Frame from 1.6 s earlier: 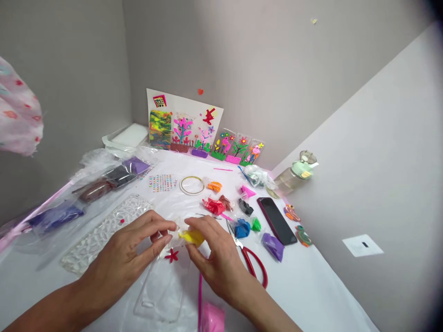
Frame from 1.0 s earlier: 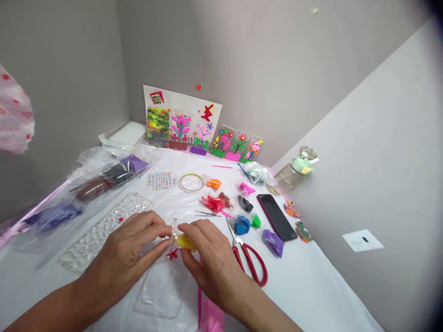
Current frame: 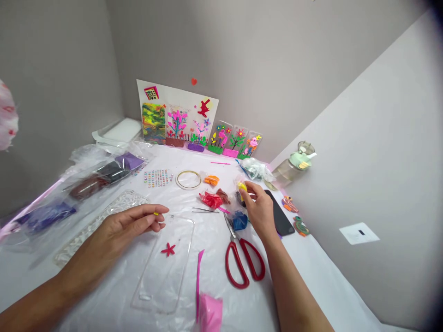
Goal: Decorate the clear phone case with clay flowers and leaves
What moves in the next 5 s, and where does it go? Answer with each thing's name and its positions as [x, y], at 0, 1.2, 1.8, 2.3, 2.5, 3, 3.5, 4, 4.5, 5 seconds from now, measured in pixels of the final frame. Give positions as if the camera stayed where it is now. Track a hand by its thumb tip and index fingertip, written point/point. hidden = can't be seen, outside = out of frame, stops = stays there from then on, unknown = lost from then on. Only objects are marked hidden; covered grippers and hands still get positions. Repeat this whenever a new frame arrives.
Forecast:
yellow clay in plastic wrap: [242, 188] [232, 190] stops
tiny yellow clay ball: [156, 214] hidden [163, 242] [162, 243] [162, 243] [161, 243] [168, 248] [170, 250] hidden hidden
left hand: [155, 214]/[163, 213] [169, 236]/[171, 237] [169, 243]/[164, 250] [164, 240]/[162, 249] [168, 238]/[160, 253] [172, 241]/[157, 251] [169, 243]/[169, 251] [169, 244]/[169, 253] stops
right hand: [240, 186]/[239, 183] [181, 231]/[177, 236] stops

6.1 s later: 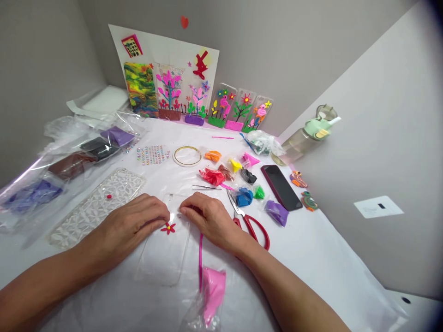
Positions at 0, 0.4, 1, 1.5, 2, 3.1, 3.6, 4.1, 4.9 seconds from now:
red clay flower: [168, 228] [169, 228] [171, 223] [172, 218] [171, 220] [171, 211] [171, 211] [170, 210] [172, 216]
plain clear phone case: [165, 242] [165, 242] [145, 263] stops
tiny yellow clay ball: [168, 228] [169, 228] [171, 223] [172, 218] [171, 221] [171, 210] [171, 209] [172, 209] [173, 216]
left hand: [165, 218]/[167, 226] [166, 221]/[168, 231] [166, 218]/[171, 225] [166, 209]/[169, 202] [170, 216]/[167, 211] [169, 213]/[165, 211] [167, 216]/[164, 217] [162, 213]/[169, 214] [166, 217]/[169, 219]
right hand: [181, 209]/[177, 215] [181, 210]/[177, 216] [175, 225]/[169, 226] [170, 219]/[178, 216] [165, 226]/[174, 218] [168, 218]/[177, 214] [164, 224]/[177, 215] [173, 206]/[182, 209] [163, 231]/[173, 211]

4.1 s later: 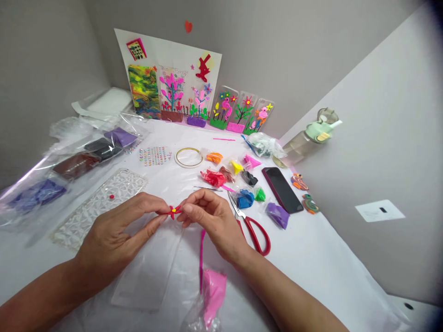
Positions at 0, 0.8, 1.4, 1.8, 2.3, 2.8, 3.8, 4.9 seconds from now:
red clay flower: [173, 211] [174, 217] [173, 215] [173, 215] [175, 213] [174, 216] [171, 216] [163, 209]
tiny yellow clay ball: [174, 210] [175, 217] [173, 215] [174, 216] [175, 213] [174, 216] [171, 217] [163, 209]
left hand: [164, 214]/[171, 215] [168, 218]/[171, 220] [170, 217]/[170, 218] [175, 217]/[168, 210] [174, 218]/[165, 208] [171, 216]/[169, 220] [172, 213]/[169, 217] [159, 206]/[158, 209]
right hand: [176, 207]/[184, 210] [165, 232]/[175, 212] [172, 214]/[176, 216] [169, 220]/[177, 218] [168, 224]/[178, 211] [170, 221]/[180, 205] [169, 221]/[176, 208] [178, 224]/[178, 209]

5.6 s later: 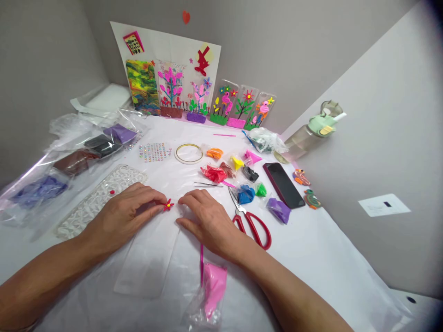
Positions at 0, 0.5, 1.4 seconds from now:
red clay flower: [168, 205] [180, 208] [177, 203]
tiny yellow clay ball: [168, 205] [180, 208] [177, 203]
left hand: [163, 204]/[166, 207] [176, 205]/[177, 207] [168, 202]/[174, 202]
right hand: [176, 221]/[175, 208] [180, 221]/[178, 193] [191, 208]/[185, 190]

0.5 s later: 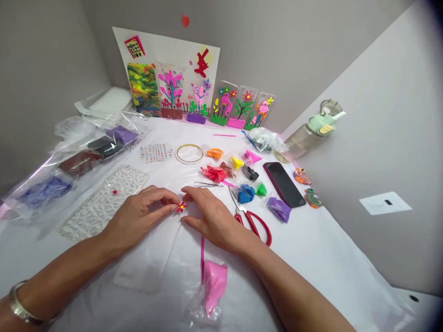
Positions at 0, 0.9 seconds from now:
right hand: [182, 220]/[178, 193] [192, 207]/[186, 190]

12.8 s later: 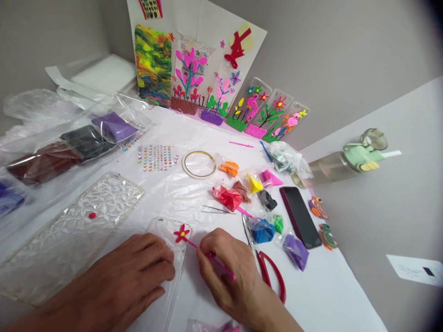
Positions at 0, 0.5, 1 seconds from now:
pink sculpting tool: [210, 257] [207, 266] [228, 249]
right hand: [202, 253]/[202, 267] [206, 257]/[197, 277] [229, 238]/[211, 242]

